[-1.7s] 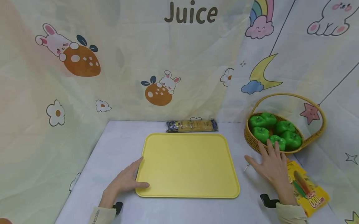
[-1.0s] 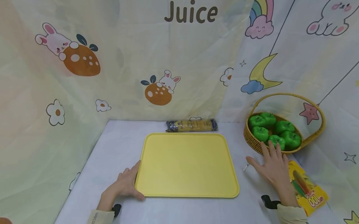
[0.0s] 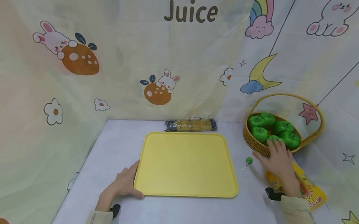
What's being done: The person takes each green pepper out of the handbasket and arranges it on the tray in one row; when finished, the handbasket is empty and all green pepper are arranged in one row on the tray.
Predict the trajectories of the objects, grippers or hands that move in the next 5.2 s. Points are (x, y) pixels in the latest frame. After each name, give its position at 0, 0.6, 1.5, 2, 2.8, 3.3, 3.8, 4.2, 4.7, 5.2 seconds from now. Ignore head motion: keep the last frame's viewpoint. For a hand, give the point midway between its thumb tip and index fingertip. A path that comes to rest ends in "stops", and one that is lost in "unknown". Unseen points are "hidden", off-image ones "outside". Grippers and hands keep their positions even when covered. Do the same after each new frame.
green bell pepper: (259, 134) (259, 134) (259, 134) (259, 133) (260, 132) (261, 132) (262, 128) (260, 127) (255, 124) (241, 128)
right hand: (264, 146) (266, 135) (264, 130) (263, 130) unknown

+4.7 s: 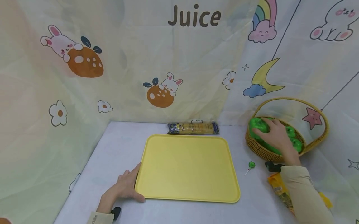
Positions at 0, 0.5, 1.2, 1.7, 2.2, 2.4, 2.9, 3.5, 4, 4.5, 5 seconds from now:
green bell pepper: (258, 128) (244, 131) (220, 140) (208, 146) (198, 148) (192, 147) (180, 147) (164, 148) (153, 148) (148, 148) (147, 148)
right hand: (260, 124) (246, 128) (221, 137) (208, 145) (197, 146) (191, 146) (179, 146) (163, 147) (152, 148) (146, 148) (145, 148)

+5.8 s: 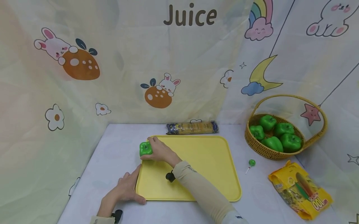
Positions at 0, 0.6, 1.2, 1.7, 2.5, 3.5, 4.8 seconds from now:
right hand: (145, 149) (157, 147) (179, 142) (202, 134) (250, 128) (262, 123) (257, 130)

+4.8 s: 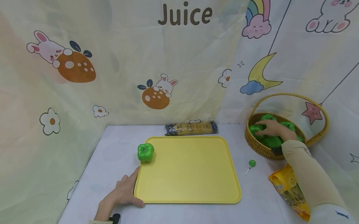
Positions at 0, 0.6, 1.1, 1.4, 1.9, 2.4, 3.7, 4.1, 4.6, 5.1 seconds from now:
green bell pepper: (256, 131) (256, 130) (257, 129) (258, 127) (258, 122) (249, 121) (191, 135) (178, 145) (170, 149) (166, 151)
right hand: (257, 130) (257, 130) (260, 127) (261, 124) (262, 119) (254, 118) (193, 131) (179, 141) (169, 145) (165, 145)

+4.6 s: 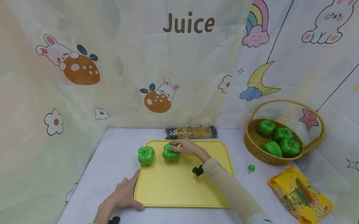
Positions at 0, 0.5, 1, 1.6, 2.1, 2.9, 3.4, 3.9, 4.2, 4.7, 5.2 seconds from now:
green bell pepper: (171, 152) (166, 153) (163, 156) stops
right hand: (170, 147) (166, 148) (162, 149) (161, 150) (162, 149) (193, 136) (219, 129) (243, 129) (256, 129) (266, 132) (269, 134)

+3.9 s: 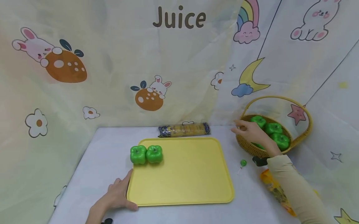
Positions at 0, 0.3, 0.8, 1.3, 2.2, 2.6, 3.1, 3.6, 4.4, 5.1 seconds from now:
green bell pepper: (259, 145) (259, 145) (259, 145) (259, 145) (262, 144) (262, 143) (262, 142) (258, 138) (253, 129) (239, 129)
right hand: (235, 125) (248, 125) (257, 128) (260, 130) (256, 135) (258, 136) (258, 136) (254, 131) (253, 125) (239, 125)

